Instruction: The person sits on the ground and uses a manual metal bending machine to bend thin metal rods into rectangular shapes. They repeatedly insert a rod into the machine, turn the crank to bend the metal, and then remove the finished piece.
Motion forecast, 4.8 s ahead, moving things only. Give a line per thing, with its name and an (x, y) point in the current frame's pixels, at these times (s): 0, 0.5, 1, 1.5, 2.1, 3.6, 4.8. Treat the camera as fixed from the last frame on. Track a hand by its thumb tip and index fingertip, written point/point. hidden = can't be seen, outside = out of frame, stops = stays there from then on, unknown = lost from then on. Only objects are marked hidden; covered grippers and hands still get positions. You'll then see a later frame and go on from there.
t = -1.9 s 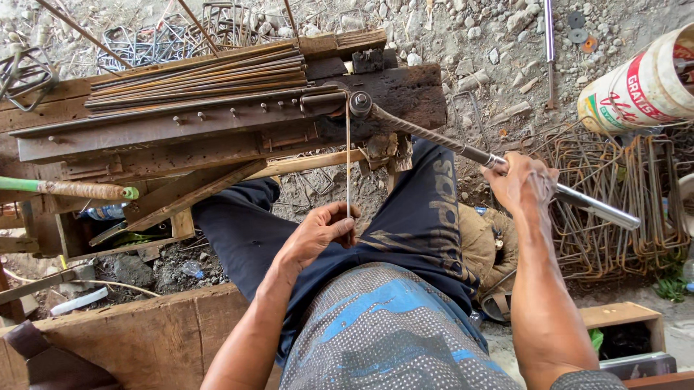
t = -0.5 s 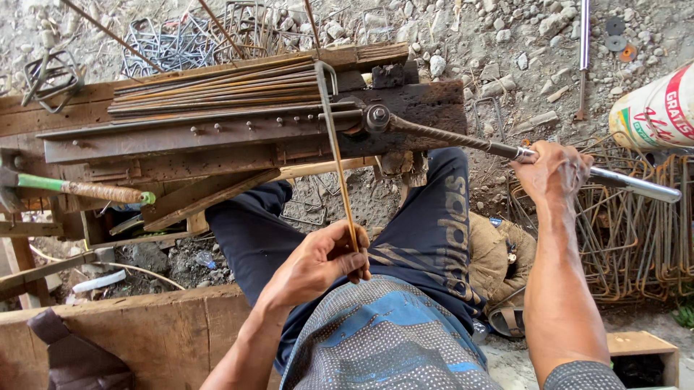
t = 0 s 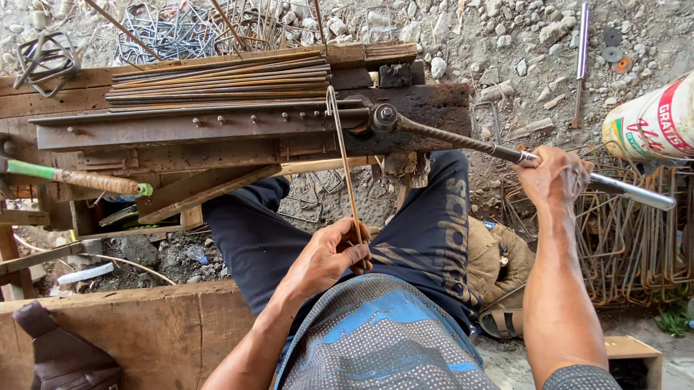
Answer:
thin bent steel rod: (344, 163) (363, 142) (363, 101) (360, 96) (358, 101) (356, 109) (369, 108)
bender lever with chrome handle: (529, 159) (476, 15) stops
left hand: (369, 246)/(369, 244) (391, 237)/(389, 232) (324, 107)/(329, 98) (321, 96)/(326, 100) (320, 91)/(326, 105) (325, 155)/(319, 130) (331, 163)/(321, 110)
right hand: (513, 159)/(532, 169) (372, 193)/(368, 182) (419, 96)/(408, 95) (403, 93)/(424, 107) (398, 102)/(416, 125) (399, 103)/(403, 108) (429, 80)/(431, 81)

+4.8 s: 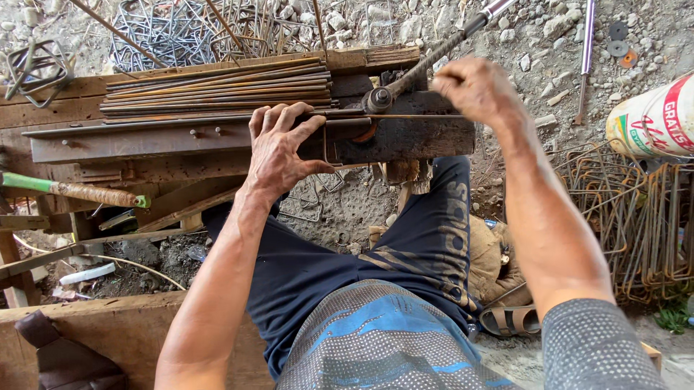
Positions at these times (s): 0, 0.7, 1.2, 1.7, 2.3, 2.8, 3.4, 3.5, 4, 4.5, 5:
thin bent steel rod: (374, 117) (370, 116) (375, 129) (376, 142) (373, 144) (376, 143) (376, 142) (374, 141) (358, 152) (372, 143) (357, 139)
bender lever with chrome handle: (485, 15) (498, 32) (535, 124) (539, 175) (529, 199) (536, 175) (530, 193) (528, 187) (533, 174) stops
left hand: (336, 174)/(324, 119) (334, 172)/(323, 119) (332, 174)/(323, 122) (378, 199)/(378, 184) (378, 208)/(382, 195) (381, 208)/(385, 207) (384, 205)/(389, 195) (386, 197)/(392, 184) (307, 219)/(319, 204) (278, 185)/(308, 169) (283, 152)/(302, 140)
right hand: (436, 86)/(438, 88) (483, 50)/(490, 29) (504, 123)/(523, 98) (511, 167)/(530, 172) (509, 189)/(522, 196) (507, 170)/(526, 176) (513, 187)/(524, 196) (516, 182)/(524, 190) (509, 171)/(524, 172) stops

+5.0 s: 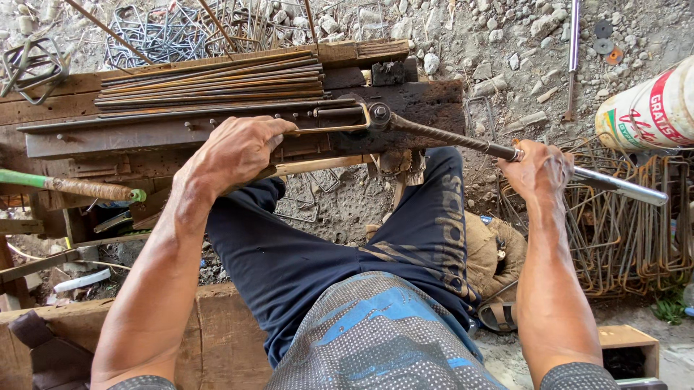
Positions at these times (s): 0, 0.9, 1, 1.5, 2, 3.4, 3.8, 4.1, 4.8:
thin bent steel rod: (349, 124) (362, 136) (363, 137) (363, 140) (361, 136) (359, 102) (355, 129) (348, 143) (353, 121)
bender lever with chrome handle: (520, 155) (518, 177) (518, 175) (517, 189) (519, 178) (498, 36) stops
left hand: (277, 136)/(295, 125) (293, 156)/(301, 154) (296, 157)/(299, 156) (292, 161)/(295, 161) (292, 165)/(288, 164) (358, 199)/(360, 192) (320, 198)/(317, 186) (322, 182)/(314, 158) (315, 122)/(315, 127)
right hand: (499, 155)/(512, 158) (503, 174)/(512, 183) (501, 176)/(510, 185) (498, 186)/(510, 194) (498, 177)/(510, 186) (347, 182)/(346, 186) (399, 166)/(400, 186) (401, 163)/(399, 178) (371, 150)/(372, 130)

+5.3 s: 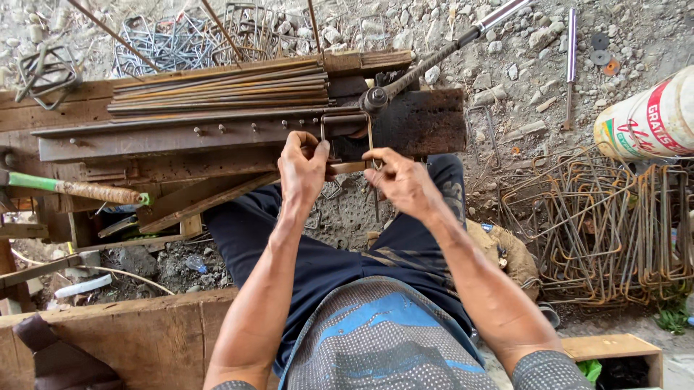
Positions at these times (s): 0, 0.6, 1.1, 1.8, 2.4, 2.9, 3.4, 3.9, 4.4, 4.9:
thin bent steel rod: (354, 130) (356, 125) (355, 126) (357, 128) (356, 124) (358, 126) (358, 111) (350, 135) (336, 121) (340, 117)
bender lever with chrome handle: (481, 27) (470, 32) (523, 138) (516, 195) (521, 162) (522, 149) (528, 148) (495, 38) stops
left hand: (325, 139)/(320, 142) (370, 171)/(382, 174) (372, 172)/(381, 180) (365, 175)/(375, 184) (380, 186)/(383, 195) (387, 178)/(386, 196) (394, 162)/(397, 182) (397, 208)/(389, 213) (347, 173)/(359, 163) (362, 160)/(368, 142)
right hand: (369, 165)/(366, 158) (462, 65)/(447, 48) (492, 143)/(518, 154) (491, 183)/(505, 195) (500, 161)/(513, 166) (499, 148)/(511, 159) (482, 151)/(490, 131) (383, 178)/(385, 183) (385, 122)/(390, 132) (381, 107)/(398, 116)

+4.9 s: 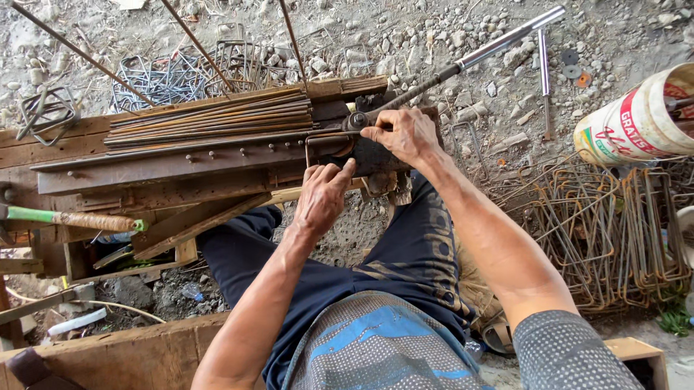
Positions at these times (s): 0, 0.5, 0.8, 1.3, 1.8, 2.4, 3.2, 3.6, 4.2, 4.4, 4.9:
thin bent steel rod: (325, 141) (330, 140) (331, 142) (331, 140) (332, 146) (332, 151) (333, 150) (331, 148) (331, 153) stops
bender lever with chrome handle: (459, 67) (449, 54) (446, 49) (462, 60) (491, 99) (504, 193) (499, 196) (498, 187) (494, 199) (495, 191) (499, 175)
left hand: (349, 179)/(353, 162) (338, 179)/(354, 157) (336, 182)/(354, 157) (351, 177)/(349, 171) (333, 181)/(346, 179) (353, 176)/(346, 181) (356, 181)/(348, 180) (355, 183)/(348, 180) (355, 182)/(347, 183) (354, 181)/(347, 180) (320, 176)/(320, 164)
right hand: (363, 129)/(379, 137) (404, 94)/(401, 81) (435, 75)/(427, 65) (460, 70)/(464, 70) (489, 106)/(498, 113) (490, 194)/(500, 198) (491, 198)/(498, 201) (490, 191)/(498, 195) (488, 201)/(495, 204) (488, 194)/(497, 198) (488, 180)/(500, 182)

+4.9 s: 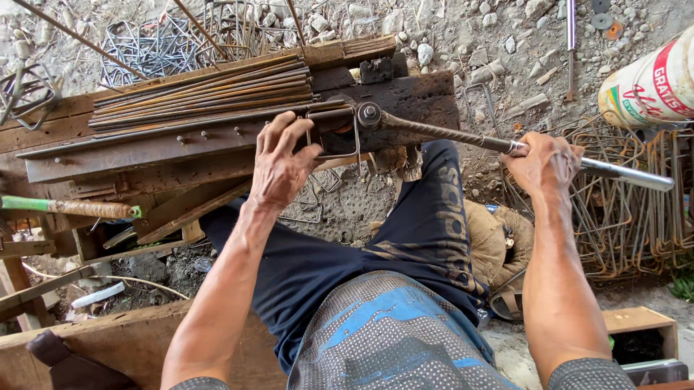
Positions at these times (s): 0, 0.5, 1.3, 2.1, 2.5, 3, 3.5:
thin bent steel rod: (334, 130) (325, 108) (330, 125) (331, 124) (331, 127) (333, 129) (338, 127)
bender lever with chrome handle: (518, 148) (518, 141) (509, 75) (461, 11) (476, 20) (517, 138) (521, 131)
left hand: (321, 155)/(319, 142) (339, 142)/(338, 122) (356, 157)/(351, 128) (351, 160)/(356, 128) (354, 156)/(354, 127) (364, 152)/(358, 129) (366, 145)/(363, 123)
right hand: (505, 153)/(518, 154) (507, 140)/(520, 145) (501, 77)/(516, 84) (454, 24)/(474, 20) (469, 35)/(484, 27) (495, 139)/(523, 150) (509, 131)/(526, 140)

